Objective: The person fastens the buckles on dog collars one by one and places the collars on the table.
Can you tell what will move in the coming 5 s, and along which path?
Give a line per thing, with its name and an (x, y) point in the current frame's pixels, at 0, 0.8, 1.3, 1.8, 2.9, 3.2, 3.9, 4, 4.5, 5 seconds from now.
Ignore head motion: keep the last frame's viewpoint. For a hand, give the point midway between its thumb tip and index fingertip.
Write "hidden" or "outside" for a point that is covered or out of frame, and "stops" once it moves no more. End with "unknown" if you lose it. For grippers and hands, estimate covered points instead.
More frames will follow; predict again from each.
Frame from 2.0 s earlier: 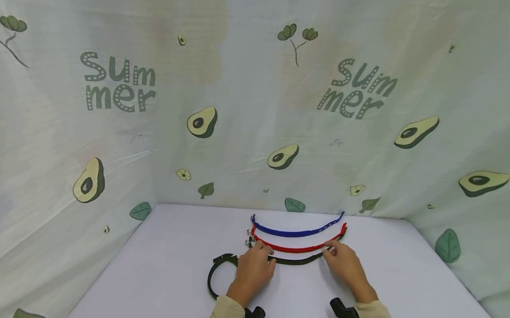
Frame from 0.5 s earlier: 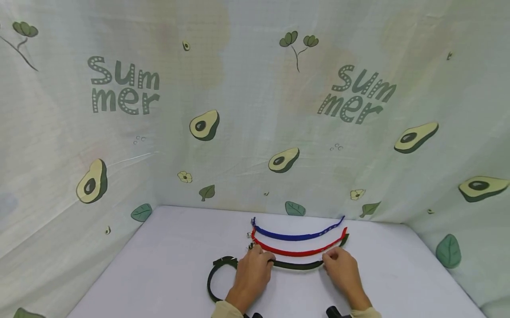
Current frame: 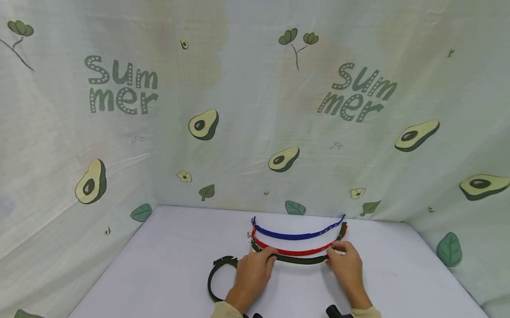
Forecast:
dark green dog collar: (298, 261) (290, 268) (288, 275) (286, 276) (288, 300) (289, 303) (288, 309) (288, 310) (292, 316) (293, 317)
left hand: (279, 260) (271, 253) (256, 239) (255, 243) (263, 239) (267, 242) (270, 242) (270, 243) (275, 246) (278, 247)
right hand: (335, 251) (326, 248) (315, 250) (319, 251) (311, 252) (305, 254) (301, 258) (300, 259) (295, 261) (294, 261)

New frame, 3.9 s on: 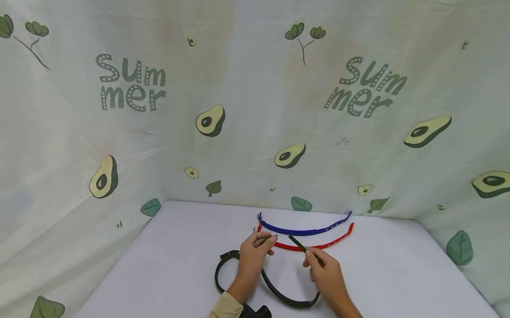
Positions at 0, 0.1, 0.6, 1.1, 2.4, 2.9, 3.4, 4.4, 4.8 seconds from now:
dark green dog collar: (293, 303) (294, 304) (297, 310) stops
left hand: (276, 238) (276, 238) (281, 241) (284, 243) (291, 243) (297, 245) (295, 242) (305, 255) (308, 259)

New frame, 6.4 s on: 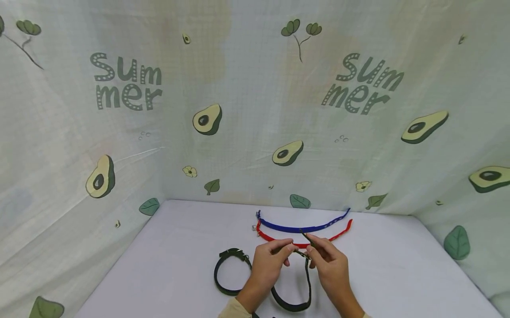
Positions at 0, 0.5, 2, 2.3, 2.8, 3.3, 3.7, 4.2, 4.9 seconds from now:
dark green dog collar: (292, 307) (290, 305) (291, 308) (293, 309) (292, 301) (295, 301) (297, 293) stops
left hand: (297, 246) (294, 243) (297, 246) (296, 245) (299, 247) (298, 245) (294, 242) (284, 237) (288, 238)
right hand: (311, 243) (310, 247) (307, 252) (305, 250) (298, 251) stops

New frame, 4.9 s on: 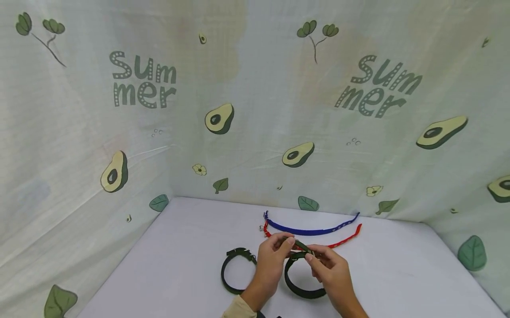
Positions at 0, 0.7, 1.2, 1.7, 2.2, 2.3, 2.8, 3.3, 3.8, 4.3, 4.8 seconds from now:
left hand: (297, 239) (309, 253) stops
right hand: (309, 254) (314, 251) (315, 250) (315, 250) (314, 250) (313, 250) (314, 252) (318, 252) (322, 250) (322, 248) (321, 246)

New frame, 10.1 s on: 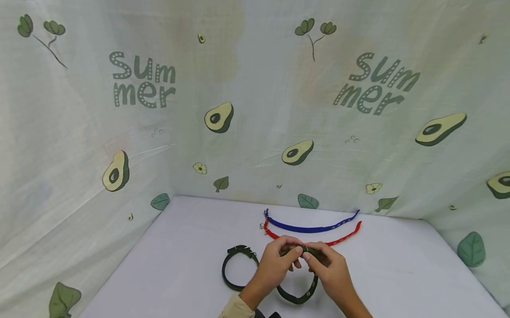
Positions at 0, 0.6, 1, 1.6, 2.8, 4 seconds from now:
dark green dog collar: (294, 299) (295, 304) (294, 306) (292, 304) (284, 300) (283, 302)
left hand: (304, 250) (295, 253) (298, 257) (285, 254) (271, 265) (273, 257)
right hand: (306, 254) (304, 256) (303, 255) (303, 262) (304, 283) (314, 267)

